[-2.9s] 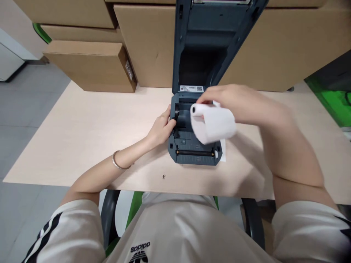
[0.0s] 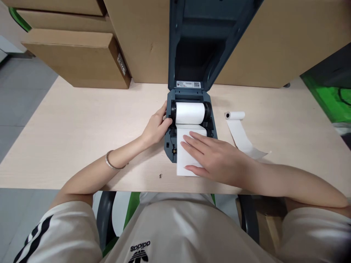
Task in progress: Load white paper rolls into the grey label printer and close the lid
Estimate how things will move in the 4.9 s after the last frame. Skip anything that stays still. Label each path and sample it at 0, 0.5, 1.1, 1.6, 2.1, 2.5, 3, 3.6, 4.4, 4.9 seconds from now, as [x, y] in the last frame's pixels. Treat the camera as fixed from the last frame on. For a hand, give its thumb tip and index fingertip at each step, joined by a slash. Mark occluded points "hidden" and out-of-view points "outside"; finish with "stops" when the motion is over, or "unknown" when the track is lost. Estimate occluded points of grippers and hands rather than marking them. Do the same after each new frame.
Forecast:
grey label printer lid: [203, 35] [203, 35] [200, 117] [193, 122] [194, 122] [195, 121] [196, 119] [196, 119] [195, 122] [200, 119]
left hand: [170, 120]/[176, 99] [172, 115]/[171, 99] [157, 104]/[168, 102] [160, 105]/[166, 97] [185, 132]/[190, 115] [184, 133]/[190, 117] [184, 150]/[212, 139] [187, 157]/[212, 134] [190, 162]/[213, 128] [192, 161]/[223, 131]
right hand: [184, 161]/[182, 143] [202, 101]/[194, 104] [203, 74]/[234, 110] [186, 121]/[223, 131] [188, 112]/[227, 126] [194, 112]/[229, 125] [225, 138]/[234, 154] [214, 145]/[229, 156] [215, 151]/[207, 145] [216, 156]/[216, 151]

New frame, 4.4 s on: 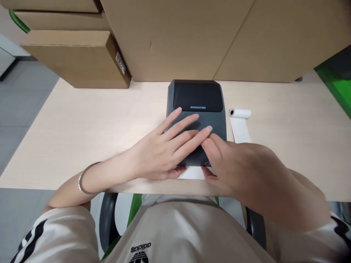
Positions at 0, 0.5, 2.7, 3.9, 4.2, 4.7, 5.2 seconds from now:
grey label printer lid: [196, 123] [201, 120] [224, 38] outside stops
large white label roll: [192, 113] [192, 113] [192, 113] [194, 101] [276, 74] [224, 99] [224, 101]
left hand: [191, 165]/[216, 130] [193, 165]/[227, 135] [160, 121]/[143, 80] [174, 123]/[163, 95] [173, 124]/[163, 95] [172, 124]/[164, 96] [174, 124]/[166, 96]
right hand: [218, 153]/[210, 147] [219, 161]/[219, 154] [255, 59]/[251, 75] [196, 115]/[189, 95] [254, 108]/[251, 74] [220, 114]/[215, 97] unknown

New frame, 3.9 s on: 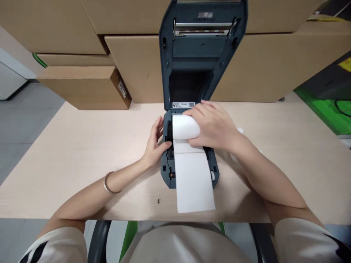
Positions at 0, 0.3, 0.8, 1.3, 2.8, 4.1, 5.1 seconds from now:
grey label printer lid: [197, 47] [197, 47] [197, 47] [197, 47] [197, 47] [197, 47] [193, 147]
large white label roll: [188, 126] [253, 111] [218, 120] [216, 124] stops
small white paper roll: [239, 131] [239, 131] [239, 131] hidden hidden [185, 136] [185, 136]
left hand: [171, 143]/[161, 116] [170, 143]/[160, 117] [169, 143]/[161, 117] [171, 143]/[163, 118] [171, 144]/[165, 116] [165, 135]/[162, 113] [151, 125]/[160, 114]
right hand: [191, 135]/[184, 117] [243, 131]/[237, 101] [215, 132]/[210, 116] unknown

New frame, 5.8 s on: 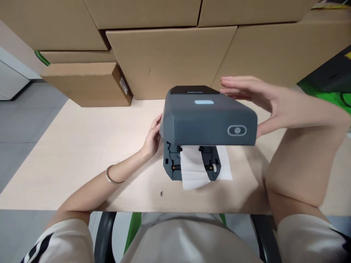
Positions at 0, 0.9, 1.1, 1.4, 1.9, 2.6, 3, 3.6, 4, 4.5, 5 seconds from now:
grey label printer lid: [206, 115] [197, 47] stops
large white label roll: [217, 116] [217, 116] [217, 116] [217, 116] [217, 116] [218, 116] [228, 111] [189, 121] [187, 123] [188, 127] [188, 127]
small white paper roll: [186, 130] [186, 130] [184, 131] [189, 134] [244, 129] [233, 125] stops
right hand: [248, 137]/[221, 84] [202, 102]/[208, 97] [185, 123]/[185, 127] [187, 131]/[187, 135] [240, 129]/[239, 123] [218, 127]/[209, 109] [231, 124]/[222, 106] [193, 132]/[181, 113] [187, 130]/[180, 114] [187, 186]/[182, 157] [185, 190]/[179, 159]

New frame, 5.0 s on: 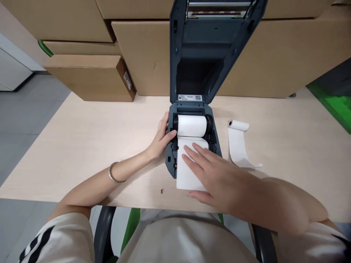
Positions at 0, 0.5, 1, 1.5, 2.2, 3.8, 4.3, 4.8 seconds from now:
grey label printer lid: [208, 44] [208, 44] [221, 50] [198, 138] [197, 138] [223, 99] [211, 47] [208, 46]
left hand: [174, 130]/[171, 110] [163, 122]/[171, 110] [155, 116]/[167, 109] [175, 122]/[164, 103] unknown
right hand: [186, 189]/[181, 157] [261, 54]/[230, 55] [279, 40]/[221, 63] [208, 155]/[190, 102] [224, 147]/[200, 107] [222, 112]/[212, 83] [228, 68]/[213, 86] [201, 112]/[209, 107]

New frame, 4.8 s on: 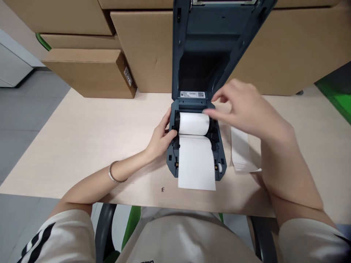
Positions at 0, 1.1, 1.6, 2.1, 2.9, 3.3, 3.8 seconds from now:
large white label roll: [194, 123] [237, 106] [228, 114] [233, 114] stops
small white paper roll: [241, 142] [241, 142] [241, 142] [228, 138] [195, 127] [191, 125] [192, 124]
right hand: [203, 110]/[212, 105] [231, 117]/[232, 100] [229, 120]/[230, 108] unknown

